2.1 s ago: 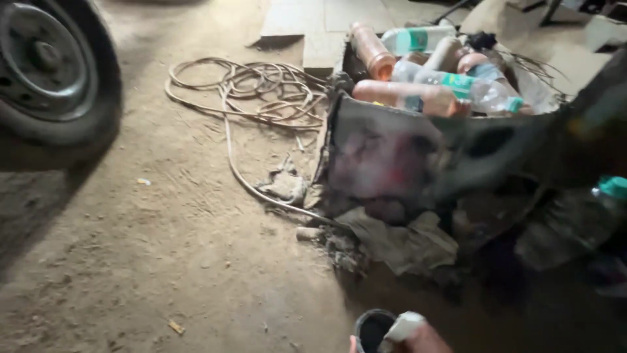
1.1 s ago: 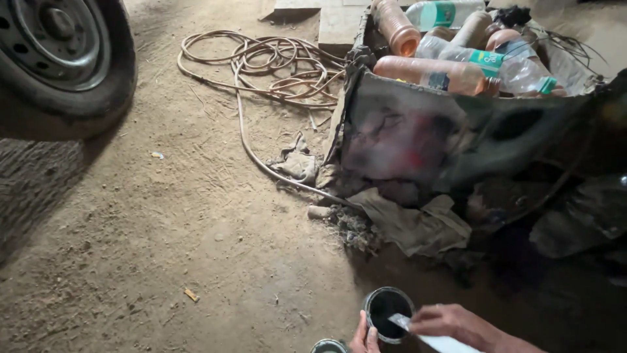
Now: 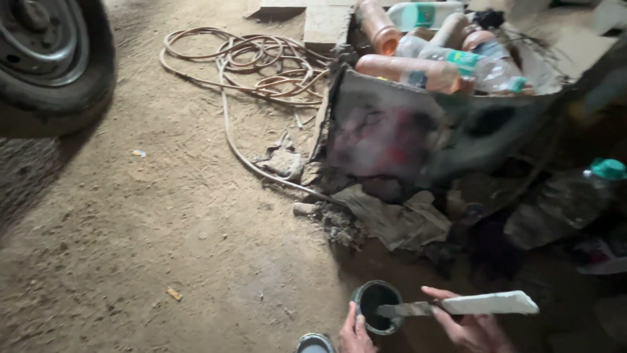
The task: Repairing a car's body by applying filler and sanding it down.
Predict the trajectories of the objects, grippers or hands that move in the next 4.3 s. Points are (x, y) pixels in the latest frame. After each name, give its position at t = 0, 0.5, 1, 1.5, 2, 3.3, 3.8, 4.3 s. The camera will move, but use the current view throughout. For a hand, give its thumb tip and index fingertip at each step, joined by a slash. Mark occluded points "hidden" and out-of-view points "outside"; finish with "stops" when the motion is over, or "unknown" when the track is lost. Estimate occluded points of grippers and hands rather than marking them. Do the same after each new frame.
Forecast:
flat white stirring stick: (456, 306) (488, 345) (456, 343) (422, 342) (425, 339) (437, 308) (417, 338) (406, 335)
right hand: (432, 314)/(426, 295) (473, 334)/(472, 329) unknown

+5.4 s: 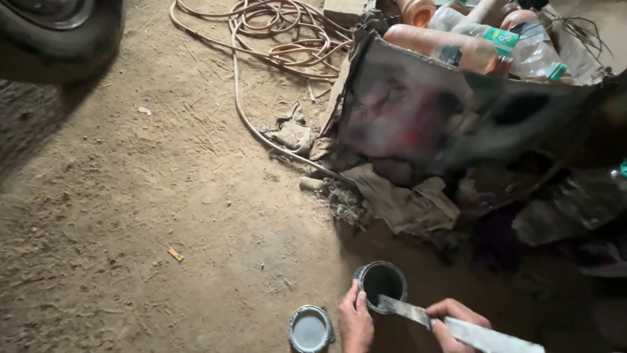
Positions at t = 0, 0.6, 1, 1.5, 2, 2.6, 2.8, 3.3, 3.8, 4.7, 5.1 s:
small open paint can: (381, 286) (381, 287) (379, 286) (382, 289) (376, 283) (388, 301) (390, 300) (391, 298) (387, 296) stops
flat white stirring stick: (453, 328) (437, 319) (449, 315) (455, 289) (413, 325) (481, 327) (483, 335) (463, 326) (457, 298) (456, 322) (473, 316)
left hand: (362, 291)/(356, 281) (361, 292)/(356, 282) (360, 291)/(356, 280) (362, 293)/(357, 282) (355, 287)/(351, 278) (365, 306)/(362, 289) (367, 305)/(364, 289) (370, 305)/(366, 289) (368, 301)/(364, 285) stops
right hand: (436, 320)/(436, 314) (425, 318)/(416, 307) (428, 315)/(423, 303) (433, 290)/(427, 289) (428, 345)/(414, 328) (472, 330)/(455, 317) (460, 336)/(442, 323) (439, 330)/(430, 320) (428, 301)/(424, 291) (442, 328)/(443, 323) (444, 317)/(440, 304)

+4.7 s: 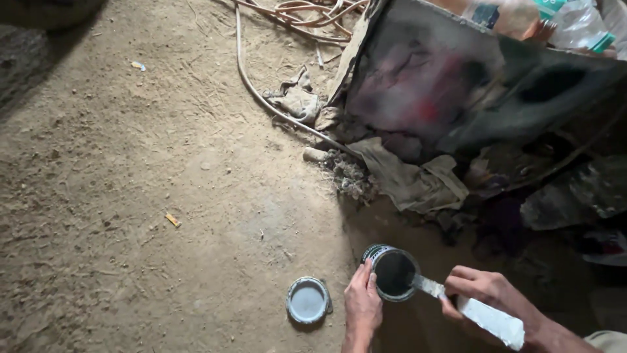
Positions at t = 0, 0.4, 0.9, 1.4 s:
flat white stirring stick: (466, 307) (487, 302) (478, 307) (466, 310)
left hand: (372, 274)/(368, 259) (371, 275)/(367, 261) (386, 275)/(380, 259) (373, 275)/(369, 263)
right hand: (450, 311)/(453, 307) (455, 302)/(452, 288) (460, 300)/(450, 285) (447, 306)/(437, 289)

